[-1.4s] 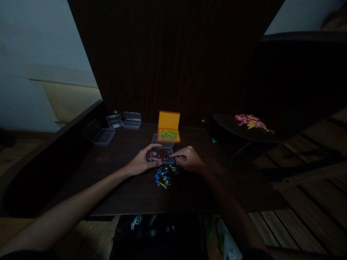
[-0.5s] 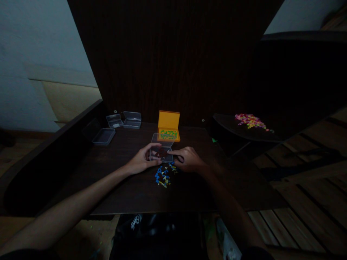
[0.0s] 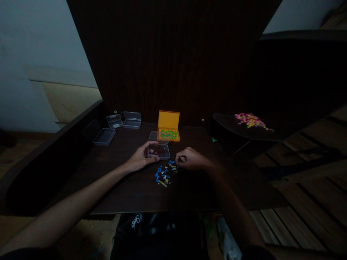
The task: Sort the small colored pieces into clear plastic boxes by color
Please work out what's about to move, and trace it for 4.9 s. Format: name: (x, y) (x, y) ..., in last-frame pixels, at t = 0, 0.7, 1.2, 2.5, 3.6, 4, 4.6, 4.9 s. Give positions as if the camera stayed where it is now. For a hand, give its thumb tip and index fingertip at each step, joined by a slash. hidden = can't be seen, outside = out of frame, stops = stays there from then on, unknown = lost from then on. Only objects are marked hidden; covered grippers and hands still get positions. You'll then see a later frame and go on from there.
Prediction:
clear plastic box with hinged lid: (159, 149) (159, 148) (159, 149) (159, 148) (163, 153) stops
left hand: (160, 160)/(158, 145) (159, 159)/(158, 145) (159, 159)/(158, 144) (159, 159)/(158, 145) (165, 167)/(164, 150) (165, 168)/(165, 150) (166, 168)/(167, 152) (167, 170)/(168, 152)
right hand: (179, 164)/(177, 164) (178, 170)/(174, 172) (177, 170)/(174, 171) (175, 168)/(173, 169) (168, 156)/(168, 156) (166, 156)/(163, 156) (163, 157)/(160, 157) (161, 158)/(157, 157)

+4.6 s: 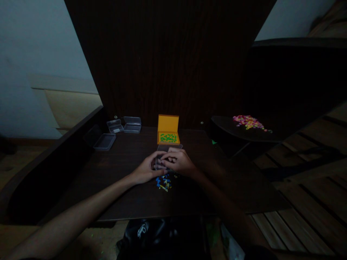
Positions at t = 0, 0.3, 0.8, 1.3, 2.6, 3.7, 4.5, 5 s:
left hand: (167, 173)/(168, 156) (168, 174)/(168, 156) (167, 171)/(166, 154) (163, 167)/(161, 150) (162, 166)/(161, 150) (167, 174)/(167, 156) (163, 166)/(161, 150) (162, 165)/(160, 149)
right hand: (163, 161)/(161, 161) (162, 163)/(158, 161) (165, 159)/(163, 158) (173, 178)/(169, 179) (173, 179)/(171, 180) (164, 161)/(162, 161) (172, 178)/(167, 178) (170, 179)/(166, 178)

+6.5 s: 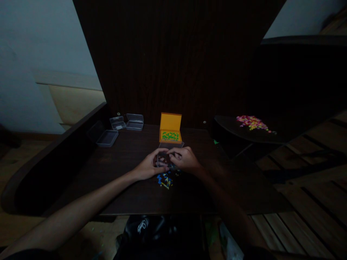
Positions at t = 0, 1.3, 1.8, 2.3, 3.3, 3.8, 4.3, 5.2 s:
clear plastic box with hinged lid: (166, 156) (162, 150) (164, 152) (167, 156) (165, 155) (162, 150) stops
left hand: (168, 170)/(168, 152) (163, 161)/(162, 145) (165, 163)/(163, 147) (169, 171)/(169, 153) (166, 167)/(166, 150) (163, 161)/(161, 145) stops
right hand: (171, 157)/(167, 156) (169, 177)/(166, 178) (169, 168)/(167, 167) (165, 164)/(163, 162) (167, 163)/(163, 162) (166, 176)/(161, 176) (167, 175)/(162, 175) (170, 172)/(164, 173)

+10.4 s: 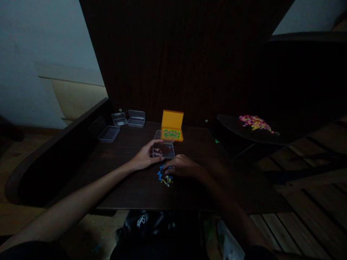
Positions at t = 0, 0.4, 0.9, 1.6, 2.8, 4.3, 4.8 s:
right hand: (166, 173)/(163, 172) (166, 173)/(163, 172) (167, 171)/(164, 171) (164, 175)/(160, 173) (165, 175)/(163, 172) (167, 158)/(165, 157) (160, 159)/(156, 160)

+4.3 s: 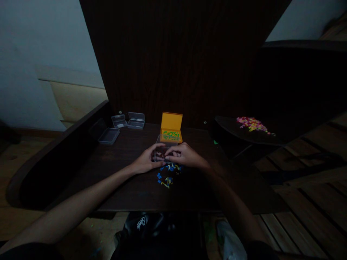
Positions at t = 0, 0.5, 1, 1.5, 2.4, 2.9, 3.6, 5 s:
left hand: (165, 164)/(166, 147) (167, 166)/(167, 147) (166, 165)/(166, 146) (162, 159)/(161, 142) stops
right hand: (166, 159)/(165, 158) (160, 160)/(156, 161) (163, 156)/(159, 156) (166, 178)/(165, 175) (168, 174)/(172, 172) (174, 188)/(175, 179) (171, 174)/(166, 172) (173, 176)/(169, 176)

